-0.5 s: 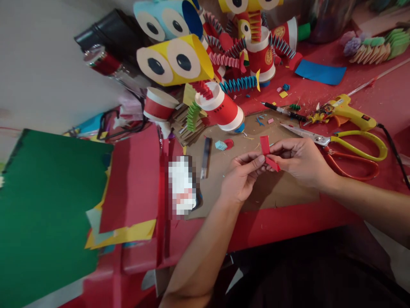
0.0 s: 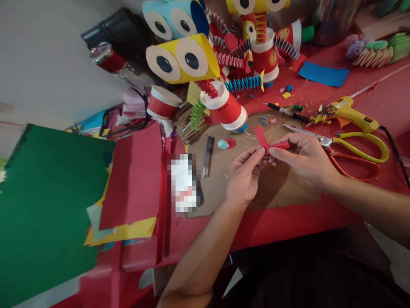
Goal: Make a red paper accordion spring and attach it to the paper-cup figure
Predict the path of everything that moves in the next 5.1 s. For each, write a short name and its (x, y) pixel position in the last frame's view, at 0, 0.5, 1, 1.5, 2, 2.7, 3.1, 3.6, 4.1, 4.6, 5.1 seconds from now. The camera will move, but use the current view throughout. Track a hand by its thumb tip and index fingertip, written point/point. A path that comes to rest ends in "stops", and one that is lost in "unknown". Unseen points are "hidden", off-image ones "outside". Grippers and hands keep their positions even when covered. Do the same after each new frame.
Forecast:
left hand: (267, 147)/(261, 152) (271, 152)/(265, 153) (270, 155)/(262, 154) (271, 156)/(258, 157) (265, 149)/(256, 146) (275, 158)/(266, 150) (268, 149)/(267, 153) (265, 151)/(264, 155) (271, 154)/(262, 157) (268, 152)/(261, 156) (265, 153)/(262, 153)
right hand: (264, 152)/(270, 153) (265, 149)/(273, 152) (264, 151)/(269, 156) (263, 155)/(268, 165) (265, 151)/(263, 155) (269, 149)/(271, 152) (267, 150)/(271, 152) (263, 156)/(271, 163) (263, 156)/(274, 168) (266, 156)/(268, 161) (266, 161)/(262, 160)

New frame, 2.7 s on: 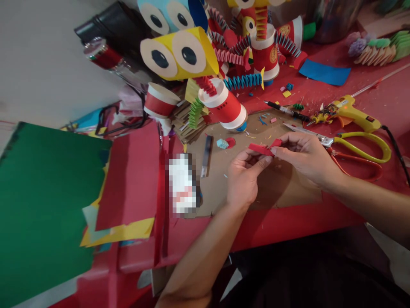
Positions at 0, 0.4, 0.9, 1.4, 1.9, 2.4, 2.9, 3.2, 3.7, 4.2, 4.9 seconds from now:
left hand: (276, 158)/(266, 149) (269, 149)/(267, 153) (265, 150)/(264, 154) (271, 154)/(263, 157) (268, 152)/(261, 156) (266, 153)/(262, 153) (266, 154)/(258, 156) (268, 154)/(259, 156) (266, 148)/(259, 152) (272, 155)/(263, 154) (272, 157)/(261, 152)
right hand: (269, 148)/(271, 152) (267, 150)/(271, 152) (263, 156)/(272, 163) (263, 156)/(275, 168) (266, 156)/(268, 161) (267, 161)/(262, 160) (268, 160)/(268, 165) (267, 158)/(266, 166) (265, 154)/(267, 153) (264, 156)/(272, 154) (262, 161)/(266, 159)

